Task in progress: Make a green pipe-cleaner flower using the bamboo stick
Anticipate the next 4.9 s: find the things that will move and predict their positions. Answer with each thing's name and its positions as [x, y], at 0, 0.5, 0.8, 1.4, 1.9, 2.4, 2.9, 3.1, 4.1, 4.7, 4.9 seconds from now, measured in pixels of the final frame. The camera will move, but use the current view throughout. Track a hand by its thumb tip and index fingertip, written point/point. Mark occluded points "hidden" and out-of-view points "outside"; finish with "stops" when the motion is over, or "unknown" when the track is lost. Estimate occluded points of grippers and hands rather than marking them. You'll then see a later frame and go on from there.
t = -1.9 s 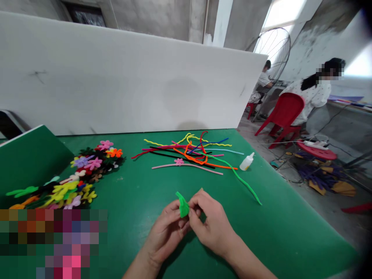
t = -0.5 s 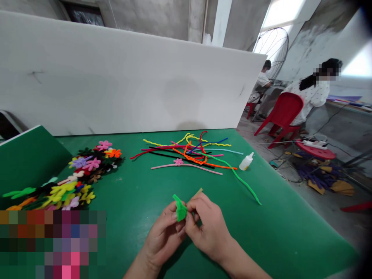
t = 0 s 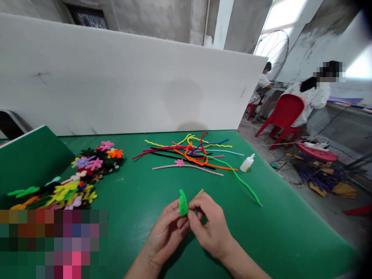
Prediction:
green pipe-cleaner flower: [183, 205] [188, 208] [189, 208] [190, 213] [191, 218] [193, 220] [192, 221] [193, 224] [193, 207] [192, 206] [192, 211]
left hand: [186, 208]/[187, 211] [190, 210]/[191, 209] [191, 211]/[191, 215] [191, 214]/[192, 216] [192, 221]/[194, 222] [193, 223]/[194, 224] [192, 222]/[197, 221] [192, 223]/[193, 225] [192, 215]/[197, 213] [192, 210]/[191, 215] [192, 213]/[190, 219]
right hand: [192, 213]/[189, 215] [191, 206]/[193, 208] [193, 207]/[194, 206] [195, 210]/[194, 207] [196, 216]/[194, 210] [197, 220]/[192, 218] [198, 221]/[190, 215] [198, 223]/[194, 221] [196, 205]/[204, 210] [201, 200]/[197, 194] [199, 211]/[192, 200]

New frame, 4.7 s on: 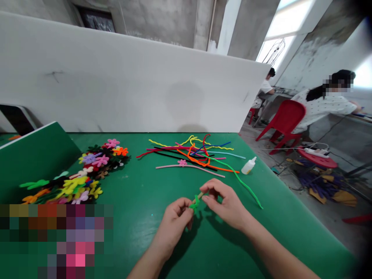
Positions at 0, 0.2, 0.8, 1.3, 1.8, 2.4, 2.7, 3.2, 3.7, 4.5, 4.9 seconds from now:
green pipe-cleaner flower: [196, 205] [197, 209] [196, 212] [199, 211] [196, 206] [199, 217] [198, 214] [195, 207] stops
left hand: [196, 208]/[195, 213] [197, 211]/[195, 216] [197, 212]/[195, 217] [195, 215]/[201, 217] [195, 209]/[194, 214] [201, 218]/[198, 222] [198, 216]/[197, 221] [195, 211]/[196, 214] [197, 212]/[193, 217] [194, 212]/[196, 215] [195, 210]/[192, 217]
right hand: [205, 199]/[201, 192] [204, 209]/[197, 198] [201, 210]/[201, 215] [200, 207]/[205, 215] [205, 203]/[199, 201] [200, 216]/[206, 218] [200, 207]/[211, 213] [199, 199]/[204, 207] [198, 209]/[194, 206] [198, 204]/[201, 214] [202, 206]/[195, 204]

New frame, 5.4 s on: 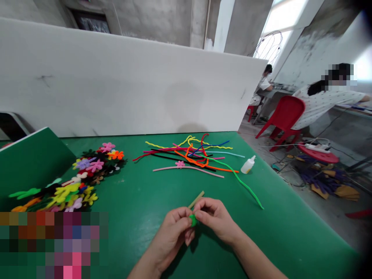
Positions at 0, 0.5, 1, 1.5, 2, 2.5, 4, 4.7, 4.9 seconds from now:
green pipe-cleaner flower: [193, 220] [191, 214] [191, 213] [194, 220] [194, 220] [193, 215] [194, 221] [191, 215] [191, 216]
left hand: [196, 218]/[192, 226] [191, 217]/[192, 221] [190, 216]/[193, 217] [195, 221]/[193, 226] [196, 219]/[191, 225] [191, 218]/[194, 223] [194, 221]/[190, 227] [190, 217]/[187, 222] [191, 219]/[188, 223]
right hand: [195, 215]/[195, 217] [194, 208]/[197, 213] [195, 205]/[197, 213] [200, 213]/[192, 214] [197, 213]/[201, 219] [200, 211]/[202, 218] [196, 214]/[197, 217] stops

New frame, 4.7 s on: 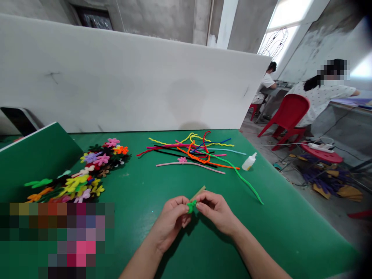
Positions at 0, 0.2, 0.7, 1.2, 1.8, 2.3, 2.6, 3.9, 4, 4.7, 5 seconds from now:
green pipe-cleaner flower: [192, 206] [193, 207] [193, 210] [194, 209] [193, 206] [193, 205] [194, 208] [190, 194] [189, 193] [197, 191] [196, 196]
left hand: [191, 208]/[188, 212] [192, 210]/[189, 213] [193, 210]/[190, 215] [196, 208]/[191, 213] [195, 207]/[190, 212] [194, 206]/[190, 211] [195, 209]/[192, 213] [193, 199]/[195, 194] [190, 198]/[194, 195] [192, 196]/[190, 193] [195, 198]/[194, 201]
right hand: [196, 205]/[194, 206] [196, 205]/[193, 205] [196, 205]/[193, 207] [198, 204]/[195, 208] [197, 203]/[193, 205] [197, 202]/[194, 207] [195, 203]/[197, 209] [195, 200]/[193, 197] [197, 196]/[194, 191] [201, 191]/[203, 198] [200, 199]/[201, 202]

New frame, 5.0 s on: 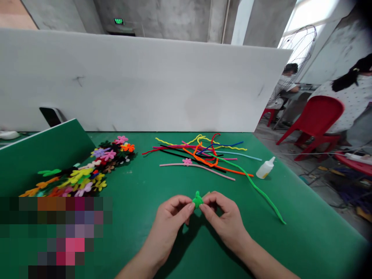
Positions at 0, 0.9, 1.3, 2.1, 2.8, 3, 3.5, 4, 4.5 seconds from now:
green pipe-cleaner flower: [198, 201] [198, 206] [198, 205] [198, 207] [199, 203] [199, 204] [197, 204] [198, 206] [198, 208]
left hand: [196, 204]/[195, 207] [195, 205]/[195, 210] [195, 204]/[195, 211] [195, 204]/[194, 213] [192, 201]/[194, 200] [198, 210]/[200, 198] [198, 207]/[199, 211] [199, 207]/[197, 218] [195, 203]/[197, 216]
right hand: [201, 206]/[203, 210] [203, 205]/[204, 213] [204, 204]/[205, 210] [201, 201]/[203, 213] [202, 202]/[203, 209] [201, 203]/[203, 211] [200, 202]/[204, 213] [197, 213]/[192, 203] [198, 214]/[196, 206]

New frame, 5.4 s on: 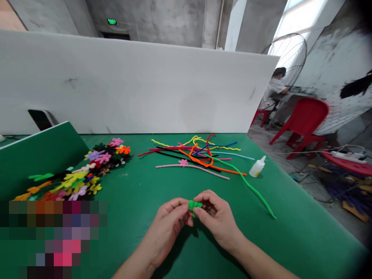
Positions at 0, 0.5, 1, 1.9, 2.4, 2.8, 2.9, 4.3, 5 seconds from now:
left hand: [192, 204]/[194, 210] [193, 208]/[197, 205] [196, 212]/[193, 203] [198, 219]/[202, 227] [197, 213]/[197, 220] [191, 204]/[192, 208] [191, 204]/[191, 210] [193, 207]/[195, 215] [191, 207]/[200, 207]
right hand: [194, 210]/[195, 204] [195, 206]/[196, 202] [195, 208]/[197, 200] [199, 208]/[197, 213] [198, 207]/[197, 201] [197, 211]/[196, 203] [196, 211]/[196, 204] [199, 204]/[198, 213] [198, 209]/[200, 220]

